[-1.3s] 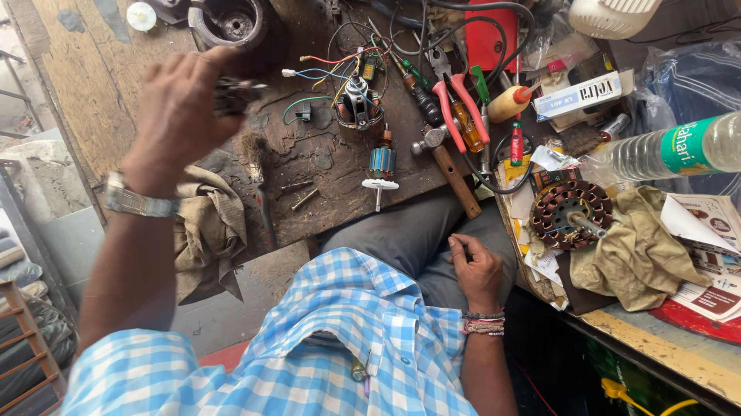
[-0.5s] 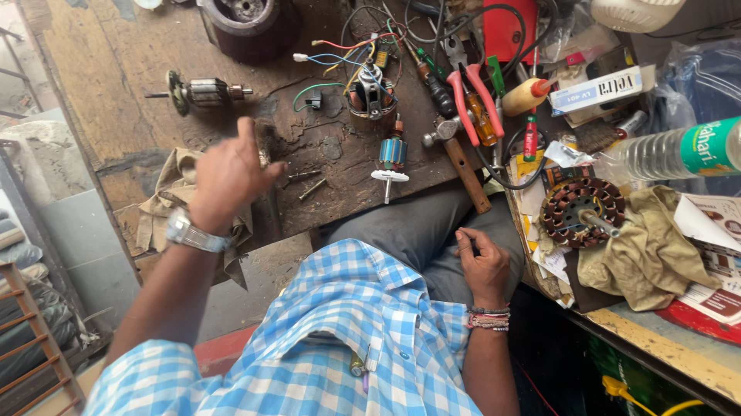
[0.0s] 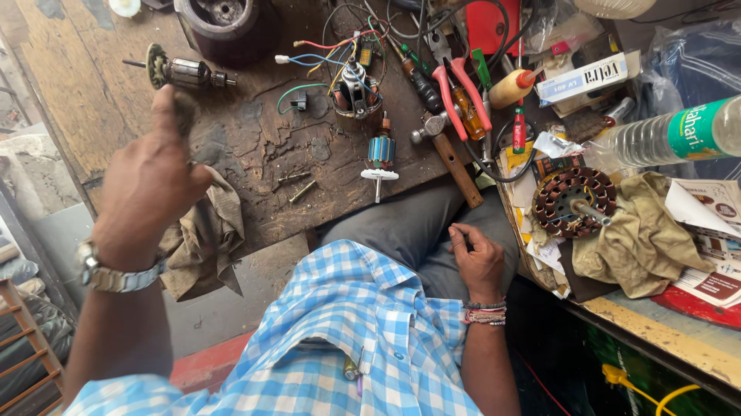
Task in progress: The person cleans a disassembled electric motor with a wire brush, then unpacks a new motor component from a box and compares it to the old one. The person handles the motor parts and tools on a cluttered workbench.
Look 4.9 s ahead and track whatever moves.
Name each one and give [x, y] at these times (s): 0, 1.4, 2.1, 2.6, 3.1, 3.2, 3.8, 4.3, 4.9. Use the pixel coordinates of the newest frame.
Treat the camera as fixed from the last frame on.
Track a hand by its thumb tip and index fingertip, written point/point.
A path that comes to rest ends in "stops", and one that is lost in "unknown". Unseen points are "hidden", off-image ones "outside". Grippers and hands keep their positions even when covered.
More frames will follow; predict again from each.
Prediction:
worn brush with dark handle: [195, 162] [213, 179] stops
motor stator with coloured wires: [357, 96] [357, 96] [357, 96] [357, 96] [353, 102] [352, 100] [286, 33] [270, 34] [263, 27]
blue armature with white fan: [381, 151] [381, 151] [381, 151] [381, 151] [381, 151] [381, 151] [381, 151] [381, 151] [325, 124]
right hand: [451, 228]/[455, 226] [457, 227]/[460, 226] [456, 231]/[459, 230] [455, 231]/[457, 229] [453, 227]/[455, 225] [452, 227]/[455, 225] [452, 227]/[456, 225] [453, 227]/[457, 225] [308, 208]/[309, 169]

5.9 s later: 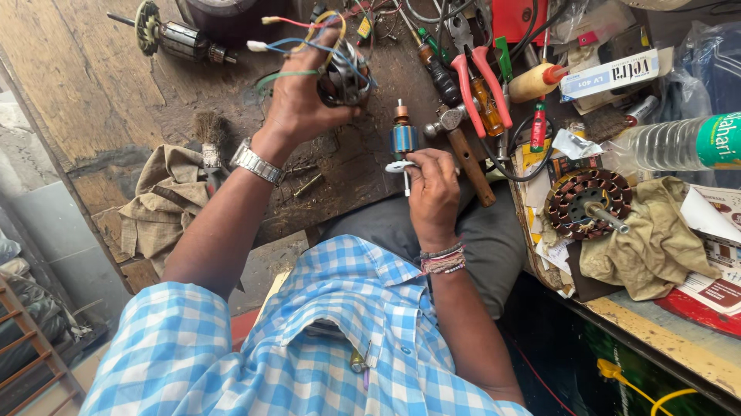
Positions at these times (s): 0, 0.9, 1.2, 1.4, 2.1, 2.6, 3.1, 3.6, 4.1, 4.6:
blue armature with white fan: [404, 139] [379, 141] [379, 141] [365, 144] [379, 142] [377, 146] stops
red-handled pliers: [472, 73] [472, 73] [472, 73] [472, 73] [472, 73] [472, 73] [513, 84] [508, 66] stops
black-handled screwdriver: [440, 76] [440, 76] [440, 76] [440, 76] [440, 76] [421, 43] hidden hidden hidden hidden
small yellow and black wired switch: [365, 28] [365, 28] [365, 28] [365, 28] [365, 28] [365, 28] [365, 28] [365, 28] [391, 29] [415, 2]
left hand: [353, 112]/[335, 27] [347, 159]/[329, 116] [358, 173]/[352, 139] [362, 179]/[360, 148] [378, 175]/[378, 140] [381, 178]/[378, 142] [382, 183]/[378, 146] [382, 190]/[379, 152] stops
right hand: [408, 167]/[409, 156] [446, 177]/[453, 160] [448, 175]/[463, 155] [439, 178]/[455, 152] [458, 186]/[475, 165] [406, 85]/[411, 56] [447, 54]/[447, 35] [451, 55]/[449, 42] [383, 17]/[405, 27] [427, 13]/outside

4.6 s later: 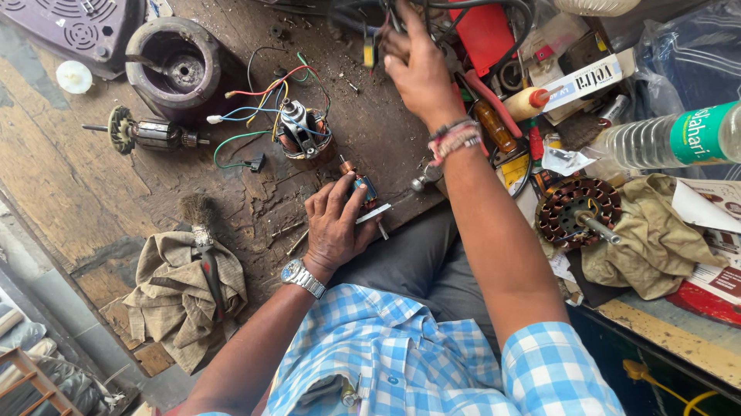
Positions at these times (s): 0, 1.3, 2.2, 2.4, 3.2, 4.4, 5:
motor stator with coloured wires: [303, 133] [303, 133] [303, 133] [303, 133] [303, 133] [287, 122] [285, 133]
blue armature with white fan: [362, 190] [356, 175] [372, 196] [374, 199] [420, 211] [390, 215] [389, 213]
small yellow and black wired switch: [369, 52] [358, 67] stops
left hand: [373, 219]/[364, 185] [365, 194]/[349, 164] [384, 208]/[381, 201] [388, 214]/[387, 202] [174, 140]/[160, 129] [292, 151]/[277, 70] [305, 160]/[273, 87]
right hand: [387, 48]/outside [386, 200]/[389, 184] [375, 217]/[390, 180] [378, 214]/[389, 183] [431, 228]/[423, 198] [397, 230]/[390, 197] [396, 229]/[391, 193]

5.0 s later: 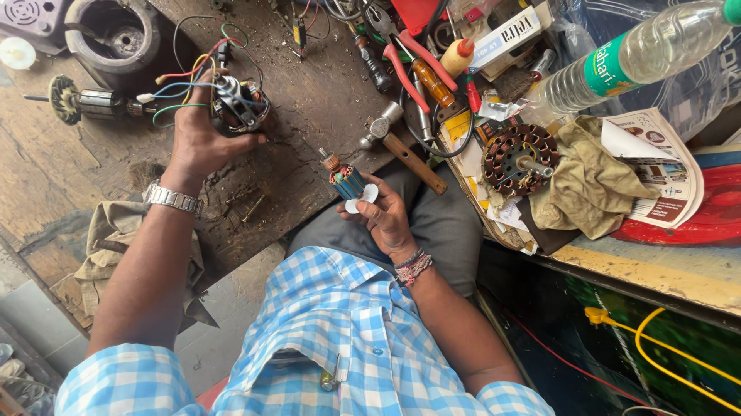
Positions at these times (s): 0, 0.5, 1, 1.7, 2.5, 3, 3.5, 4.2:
motor stator with coloured wires: [239, 107] [242, 84] [288, 104] [301, 105] [303, 108] [308, 113] [313, 124] [334, 128]
blue armature with white fan: [347, 183] [351, 181] [357, 169] [338, 129] [331, 128] [335, 135] [337, 155] [358, 155]
left hand: [265, 141]/[228, 69] [201, 77]/[251, 58] [263, 99]/[288, 84] [288, 108]/[287, 90] [298, 113]/[291, 85] [309, 136]/[292, 87] [321, 154]/[304, 89] [350, 162]/[321, 102]
right hand: [358, 202]/[354, 171] [360, 200]/[360, 168] [360, 197]/[383, 159] [339, 164]/[364, 122] [328, 158]/[355, 115] [327, 152]/[351, 120] [354, 141]/[330, 145] [337, 170]/[370, 132]

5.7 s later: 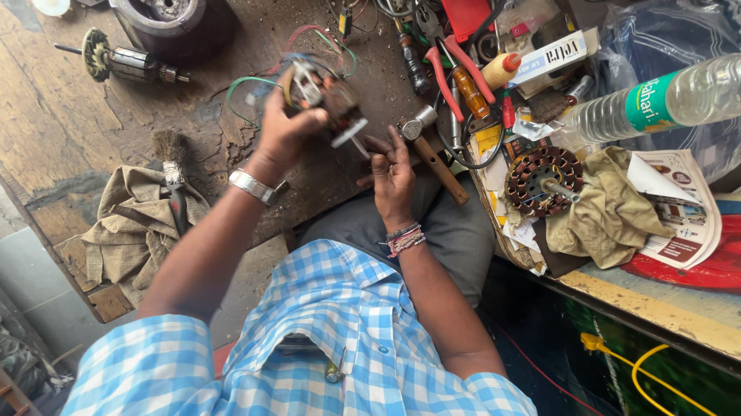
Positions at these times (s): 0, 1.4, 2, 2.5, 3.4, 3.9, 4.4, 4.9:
motor stator with coloured wires: [320, 95] [319, 94] [316, 100] [316, 100] [317, 95] [343, 92] [354, 98] [352, 98]
blue armature with white fan: [345, 127] [332, 135] [334, 134] [333, 140] [338, 131] [352, 136] [348, 142] [345, 148]
left hand: [324, 114]/[308, 60] [335, 123]/[284, 59] [253, 125]/[229, 105] [300, 143]/[307, 139] [341, 122]/[282, 68] [370, 126]/[304, 61] [380, 127]/[328, 63] [373, 129]/[333, 72]
right hand: [374, 147]/[389, 110] [318, 169]/[325, 136] [325, 170]/[323, 137] [326, 176]/[346, 137] [358, 139]/[358, 121] [397, 108]/[401, 88] [406, 102]/[408, 84] [379, 95]/[382, 73]

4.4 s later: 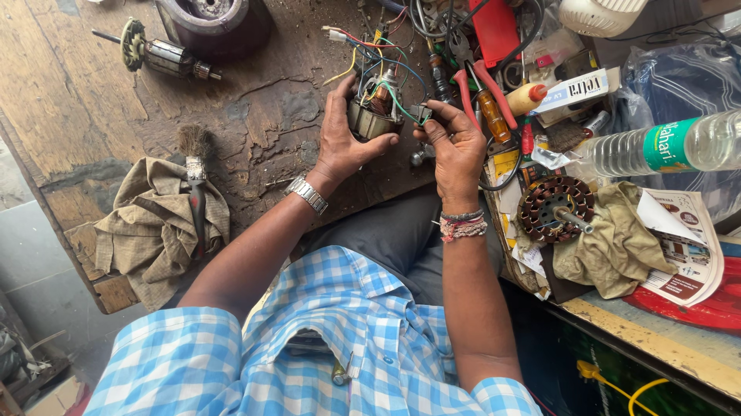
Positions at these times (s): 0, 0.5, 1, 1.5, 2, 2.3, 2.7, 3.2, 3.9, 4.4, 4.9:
motor stator with coloured wires: [375, 110] [374, 110] [373, 111] [372, 112] [368, 110] [377, 112] [385, 116] [387, 117] [389, 119] [380, 118] [375, 119]
left hand: [396, 140]/[352, 73] [390, 141]/[356, 82] [389, 144]/[356, 85] [390, 145]/[358, 84] [383, 144]/[354, 87] [395, 142]/[358, 84] [401, 147]/[356, 79] [399, 145]/[361, 82] [401, 149]/[361, 85] [390, 142]/[353, 81] [387, 160]/[347, 83]
right hand: [426, 119]/[428, 102] [401, 110]/[406, 89] [399, 117]/[405, 97] [397, 115]/[402, 96] [397, 114]/[395, 94] [403, 112]/[405, 92] [414, 101]/[416, 80] [413, 103]/[415, 77] [412, 106]/[416, 77] [406, 110]/[410, 79] [398, 108]/[400, 69]

